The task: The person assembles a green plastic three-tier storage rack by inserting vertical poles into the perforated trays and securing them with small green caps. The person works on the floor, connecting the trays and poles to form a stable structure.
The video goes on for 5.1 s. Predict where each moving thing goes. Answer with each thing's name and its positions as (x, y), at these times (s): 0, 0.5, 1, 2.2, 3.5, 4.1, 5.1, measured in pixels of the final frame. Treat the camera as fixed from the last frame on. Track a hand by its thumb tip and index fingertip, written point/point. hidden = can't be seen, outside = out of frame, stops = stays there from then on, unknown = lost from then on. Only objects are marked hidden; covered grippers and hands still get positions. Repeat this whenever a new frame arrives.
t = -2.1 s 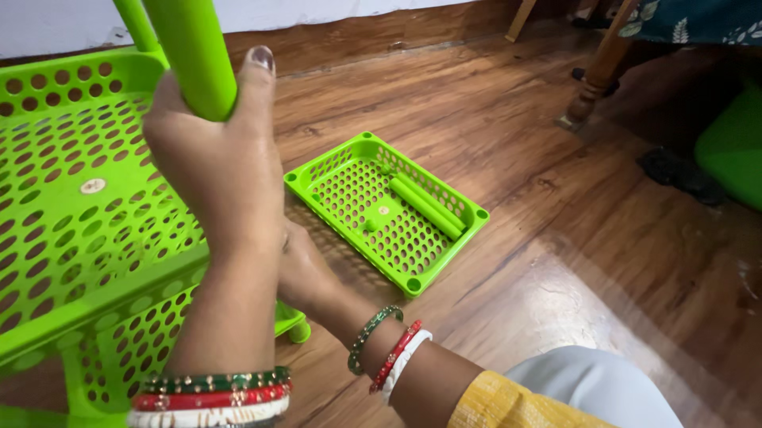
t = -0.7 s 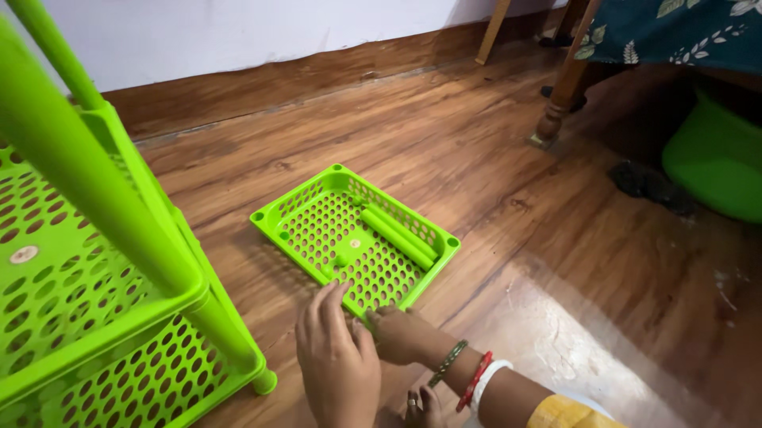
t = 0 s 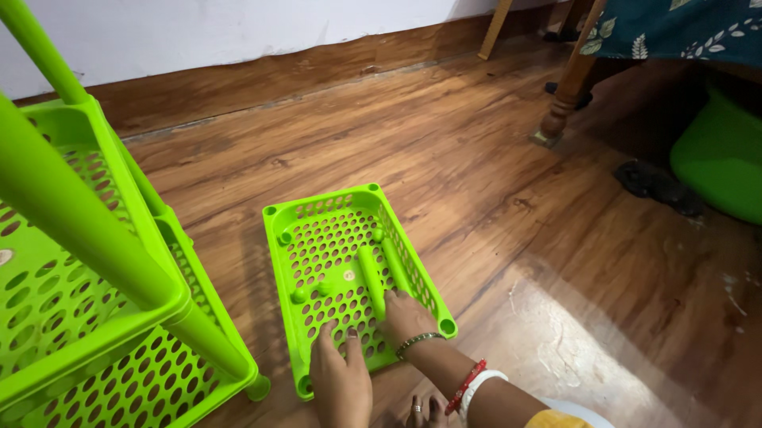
green plastic tiered rack: (65, 291) (65, 291) (65, 291) (109, 267) (14, 267) (40, 261) (11, 264)
green perforated plastic tray: (349, 277) (349, 280) (336, 292) stops
green plastic pole: (373, 283) (373, 278) (261, 299) outside outside outside outside
left hand: (352, 334)/(333, 325) (352, 345)/(330, 328) (296, 373)/(282, 344) outside outside outside outside
right hand: (378, 324)/(388, 297) (366, 322)/(381, 308) (281, 425)/(268, 374) outside outside outside outside

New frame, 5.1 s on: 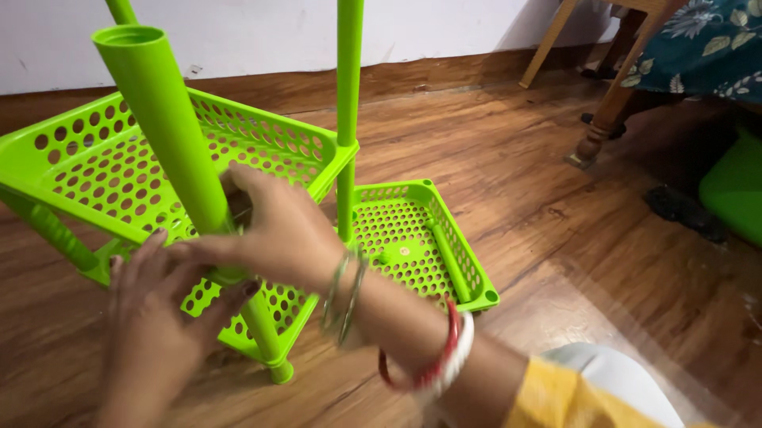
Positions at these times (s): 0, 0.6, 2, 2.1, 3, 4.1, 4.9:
green plastic tiered rack: (161, 202) (138, 209) (178, 219) stops
green plastic pole: (175, 149) (175, 138) (249, 155) (248, 151) stops
left hand: (247, 290)/(217, 252) (235, 299)/(219, 259) (289, 281)/(253, 252) (289, 284)/(259, 255) (282, 284)/(258, 255) (275, 285)/(259, 249) (282, 280)/(258, 253)
right hand: (183, 246)/(210, 195) (121, 158)/(133, 167) (204, 191)/(251, 219) (212, 188)/(258, 212) (198, 189)/(225, 230) (219, 161)/(227, 176) (209, 172)/(229, 195)

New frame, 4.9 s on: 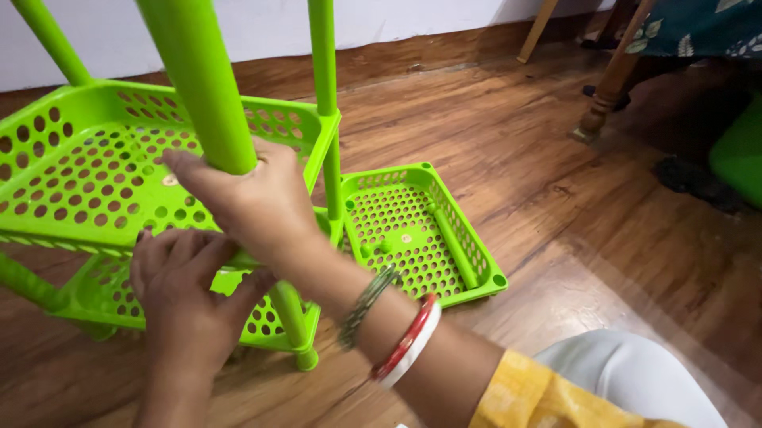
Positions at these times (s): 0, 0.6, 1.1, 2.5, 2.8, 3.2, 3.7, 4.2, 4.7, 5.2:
green plastic tiered rack: (149, 214) (154, 213) (182, 214) (182, 214) (182, 214) (182, 214) (182, 214) (182, 214) (184, 209) (184, 226)
green plastic pole: (218, 125) (211, 119) (209, 112) (209, 112) (214, 113) (213, 110) (211, 111) (208, 111) (211, 114) (286, 99)
left hand: (270, 273)/(242, 245) (277, 269)/(240, 244) (290, 288)/(275, 288) (328, 291)/(291, 277) (332, 293)/(323, 292) (335, 296)/(327, 295) (334, 300)/(321, 296) (272, 281)/(264, 273) (241, 262)/(223, 238) (297, 232)/(274, 217)
right hand: (173, 157)/(201, 183) (171, 153)/(226, 185) (150, 125)/(171, 165) (144, 121)/(195, 174) (149, 127)/(190, 177) (152, 125)/(173, 168) (159, 131)/(152, 142) (158, 136)/(155, 151) (153, 144)/(189, 189) (239, 124)/(259, 148)

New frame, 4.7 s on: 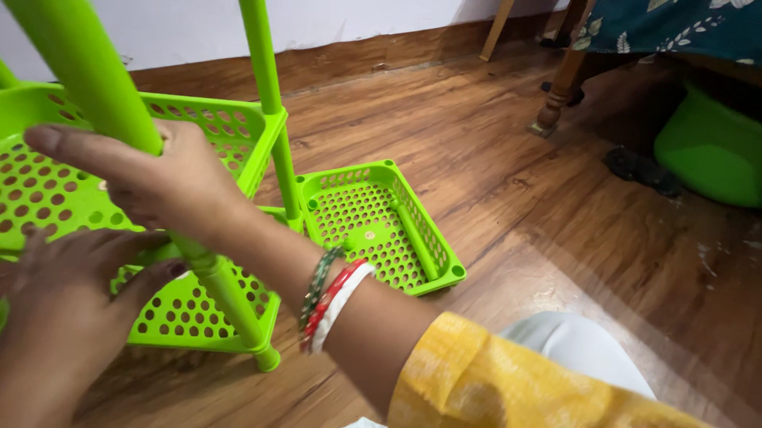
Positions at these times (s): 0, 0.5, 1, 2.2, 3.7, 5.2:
green plastic tiered rack: (107, 214) (105, 232) (100, 215) (97, 220) (93, 234) (96, 217)
green plastic pole: (119, 109) (205, 92) (200, 78) (207, 69) (207, 82) (217, 66)
left hand: (177, 267)/(158, 243) (236, 234)/(211, 219) (227, 230)/(213, 214) (248, 210)/(212, 209) (245, 217)/(215, 206) (239, 218)/(220, 204)
right hand: (47, 143)/(101, 191) (150, 120)/(179, 145) (156, 69)/(189, 105) (164, 108)/(222, 149) (155, 121)/(183, 149) (189, 130)/(225, 117)

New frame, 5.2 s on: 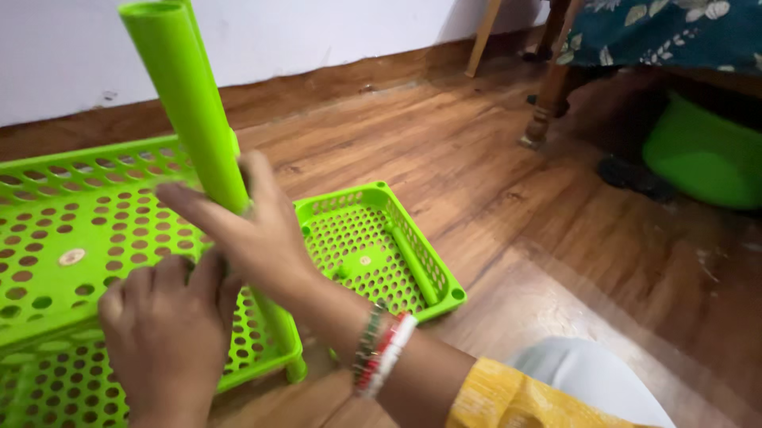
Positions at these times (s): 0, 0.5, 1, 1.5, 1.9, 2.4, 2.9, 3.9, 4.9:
green plastic tiered rack: (83, 285) (130, 281) (195, 296) (181, 289) (205, 305) (156, 289) (128, 289) (130, 297) (134, 299)
green plastic pole: (205, 131) (237, 124) (247, 150) (240, 160) (250, 150) (239, 131) (241, 130) (246, 149) (251, 158)
left hand: (233, 274)/(213, 261) (265, 220)/(249, 177) (297, 169)/(285, 181) (297, 141)/(291, 167) (293, 173)/(282, 195) (294, 92)/(280, 118) (291, 112)/(269, 141) (294, 133)/(281, 166) (288, 147)/(278, 179)
right hand: (177, 198)/(215, 175) (264, 285)/(276, 227) (255, 283)/(259, 274) (248, 285)/(258, 275) (253, 277)/(258, 271) (254, 273)/(260, 267) (253, 279)/(258, 271) (258, 284)/(261, 271) (260, 283)/(265, 280)

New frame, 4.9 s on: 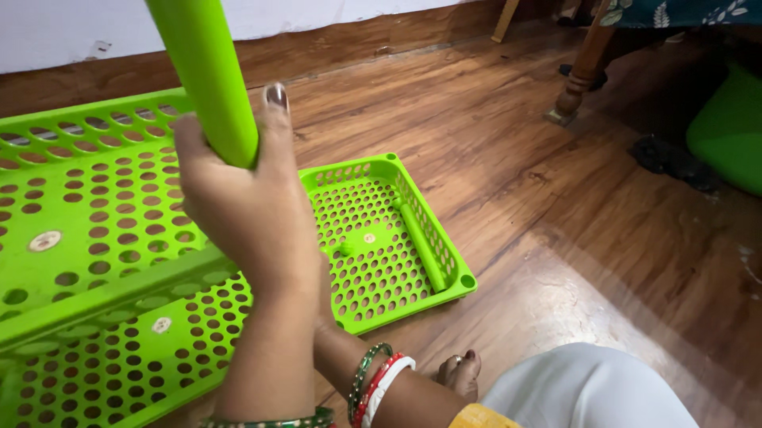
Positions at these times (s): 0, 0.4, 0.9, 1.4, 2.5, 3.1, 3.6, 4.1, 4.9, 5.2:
green plastic tiered rack: (95, 273) (84, 269) (95, 270) (90, 267) (61, 281) (65, 270) (69, 268) (76, 259) (185, 234) (185, 234)
green plastic pole: (224, 113) (224, 106) (230, 109) (221, 101) (218, 101) (218, 92) (207, 90) (258, 91) stops
left hand: (270, 101)/(258, 142) (286, 138)/(264, 157) (293, 119)/(279, 150) (277, 77)/(252, 114) (284, 131)/(269, 157) (273, 101)/(266, 137) (262, 85)/(238, 128) (287, 170)/(242, 160) (431, 256)/(391, 229) (428, 265)/(396, 246)
right hand: (246, 261)/(253, 258) (246, 258)/(248, 257) (244, 260)/(251, 253) (252, 262)/(256, 261) (244, 262)/(246, 261) (252, 260)/(252, 260) (254, 253)/(251, 254) (250, 241)/(248, 242) (422, 264)/(435, 242) (423, 270)/(431, 256)

